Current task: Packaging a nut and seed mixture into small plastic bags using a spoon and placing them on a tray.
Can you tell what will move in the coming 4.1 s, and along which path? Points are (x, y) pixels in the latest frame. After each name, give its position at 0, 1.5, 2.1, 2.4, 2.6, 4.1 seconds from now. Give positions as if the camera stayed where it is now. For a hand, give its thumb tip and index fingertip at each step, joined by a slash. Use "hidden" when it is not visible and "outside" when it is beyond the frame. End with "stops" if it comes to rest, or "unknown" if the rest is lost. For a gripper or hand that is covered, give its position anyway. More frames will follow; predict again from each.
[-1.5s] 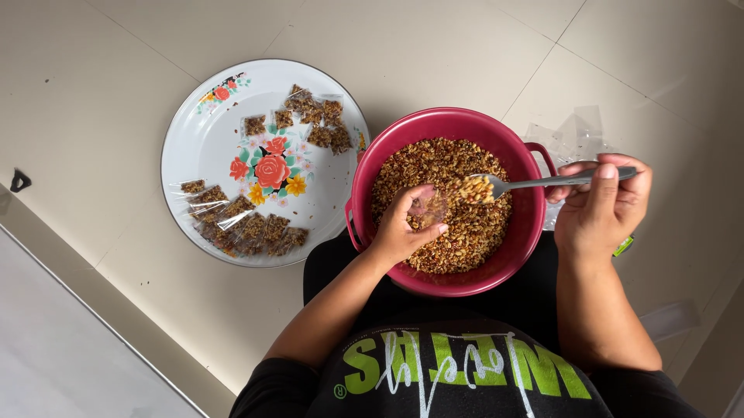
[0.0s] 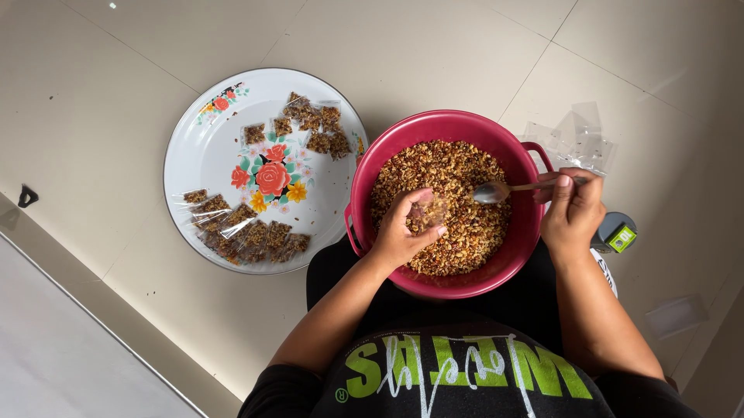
metal spoon: (525, 188) (525, 190) (493, 202) (474, 214) (471, 214) (495, 189)
small clear bag of nut mixture: (428, 211) (429, 216) (434, 221) (446, 228) (439, 225) (431, 207)
left hand: (443, 230)/(429, 191) (445, 232)/(432, 193) (447, 238)/(438, 194) (446, 246)/(444, 217) (448, 241)/(444, 221) (433, 220)/(430, 199)
right hand: (568, 176)/(565, 176) (569, 177)/(567, 168) (526, 192)/(524, 177) (508, 213)/(501, 203) (501, 220)/(495, 212) (530, 158)/(524, 159)

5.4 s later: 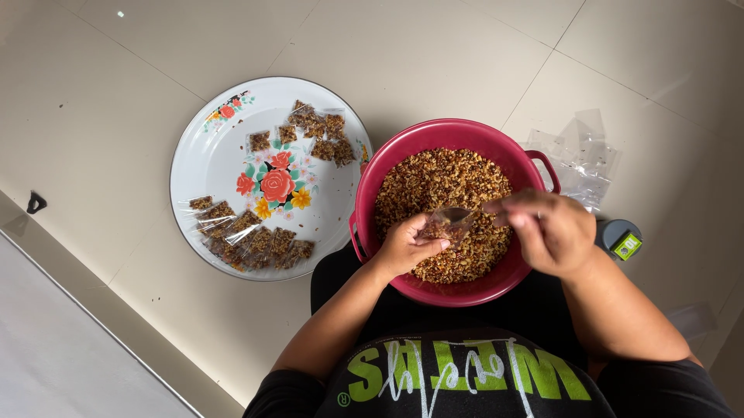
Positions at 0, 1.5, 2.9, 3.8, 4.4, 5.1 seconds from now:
metal spoon: (477, 212) (508, 230) stops
left hand: (447, 245)/(447, 223) (433, 224)/(437, 218) (429, 222)/(430, 218) (427, 216)/(432, 211) (436, 217)/(440, 217) (456, 243)/(451, 232)
right hand: (522, 211)/(515, 202) (444, 222)/(445, 221) (437, 247)/(448, 243) (434, 244)/(450, 238) (446, 213)/(446, 221) (453, 201)/(452, 200)

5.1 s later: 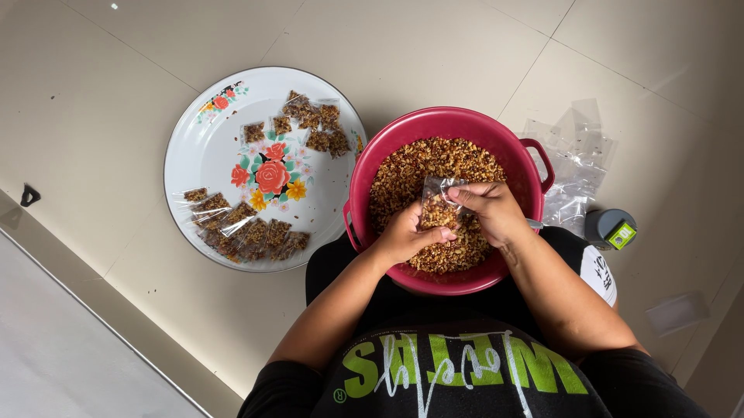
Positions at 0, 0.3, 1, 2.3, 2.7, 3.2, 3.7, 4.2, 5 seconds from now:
metal spoon: (531, 223) (531, 223) (531, 223) (531, 223) (531, 223) (467, 213) (482, 214) stops
small clear bag of nut mixture: (442, 207) (443, 207) (443, 210) (442, 204) (424, 221) (233, 220) (281, 242) (297, 237) (313, 233)
left hand: (452, 232)/(447, 221) (450, 230)/(449, 223) (449, 231)/(450, 226) (441, 213)/(451, 207) (446, 231)/(448, 200) (302, 211)/(302, 209) (294, 238)/(299, 232) (300, 260)/(303, 247) (297, 260)/(301, 239)
right hand: (450, 190)/(448, 190) (452, 192)/(450, 190) (445, 208)/(440, 202) (452, 197)/(442, 194) (448, 217)/(442, 214) (473, 219)/(465, 207) (663, 222)/(653, 232) (610, 290)/(620, 281) (618, 306)/(644, 298)

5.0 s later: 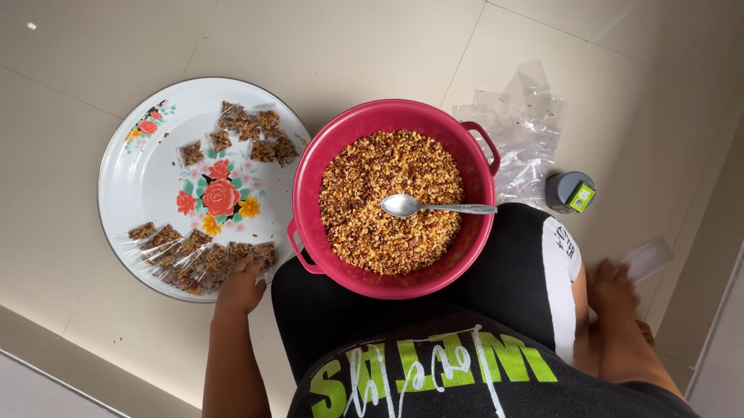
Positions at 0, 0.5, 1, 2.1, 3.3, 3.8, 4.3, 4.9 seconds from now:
small clear plastic bag: hidden hidden hidden hidden hidden hidden (553, 209) (402, 208)
empty clear plastic bag: hidden hidden hidden (641, 265) (539, 116) stops
left hand: (262, 282)/(263, 258) (254, 269)/(256, 251) (246, 256)/(248, 242) (263, 235)/(265, 224) (335, 233)/(341, 227) (336, 233)/(340, 229) (336, 236)/(342, 229) (380, 229)/(377, 206)
right hand: (587, 267)/(610, 254) (606, 325)/(609, 322) (657, 349)/(649, 350) (624, 263)/(627, 265) (521, 203)/(512, 180) (540, 229)/(527, 206) (557, 216)/(550, 208) (424, 208)/(416, 208)

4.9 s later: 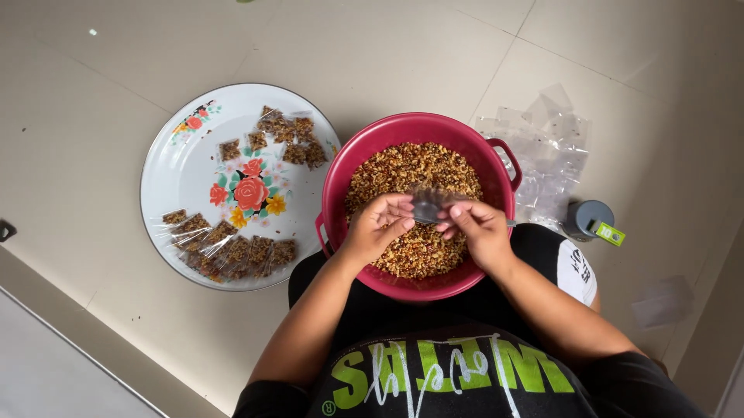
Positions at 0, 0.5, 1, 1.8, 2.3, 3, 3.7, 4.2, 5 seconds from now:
metal spoon: (448, 216) (448, 216) (448, 216) (448, 216) (448, 216) (460, 213) (455, 187) (486, 183) (481, 199)
small clear plastic bag: (432, 206) (420, 233) (422, 246) (415, 255) (411, 247) (398, 233) stops
left hand: (410, 222)/(409, 201) (409, 224)/(411, 216) (414, 226)/(419, 237) (429, 283)/(437, 247) (420, 263)/(417, 226) (411, 252)/(401, 210) stops
right hand: (454, 208)/(445, 208) (454, 218)/(430, 213) (438, 230)/(440, 236) (433, 265)/(429, 267) (445, 248)/(451, 247) (481, 223)/(488, 220) (473, 176)/(479, 171) (522, 162)/(532, 155) (502, 185)/(515, 171)

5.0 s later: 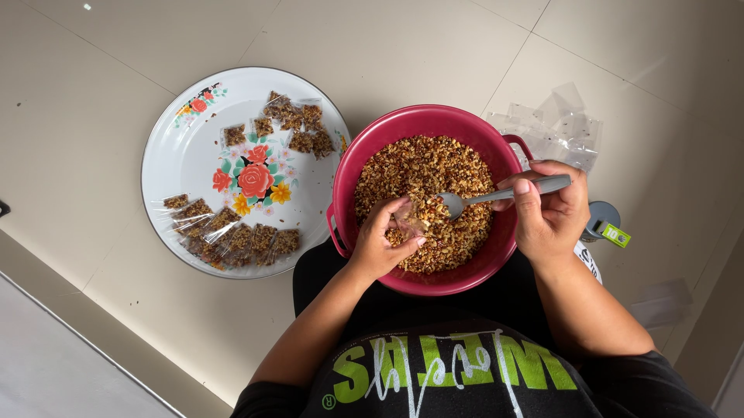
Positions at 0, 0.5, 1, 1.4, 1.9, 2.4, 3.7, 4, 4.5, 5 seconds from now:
metal spoon: (498, 195) (478, 196) (492, 164) (450, 161) (464, 174) (500, 156) (487, 167) (449, 209) (462, 197) (458, 180)
small clear plastic bag: (407, 223) (413, 221) (410, 217) (395, 205) (407, 212) (419, 226) (418, 229) (410, 227) (409, 222) (403, 208)
left hand: (419, 242)/(407, 200) (418, 243)/(407, 200) (413, 236)/(411, 222) (401, 220)/(395, 198) (410, 233)/(407, 210) (416, 239)/(421, 222) (419, 244)/(419, 224) (418, 243)/(417, 223) (416, 237)/(415, 217) (407, 224)/(410, 205)
right hand: (521, 181)/(535, 167) (499, 187)/(509, 169) (538, 164)/(543, 158) (482, 149)/(484, 150) (486, 151)/(490, 141) (533, 127)/(547, 111) (512, 151)/(522, 127) (471, 205)/(476, 184) (500, 206)/(508, 197) (479, 162)/(484, 154)

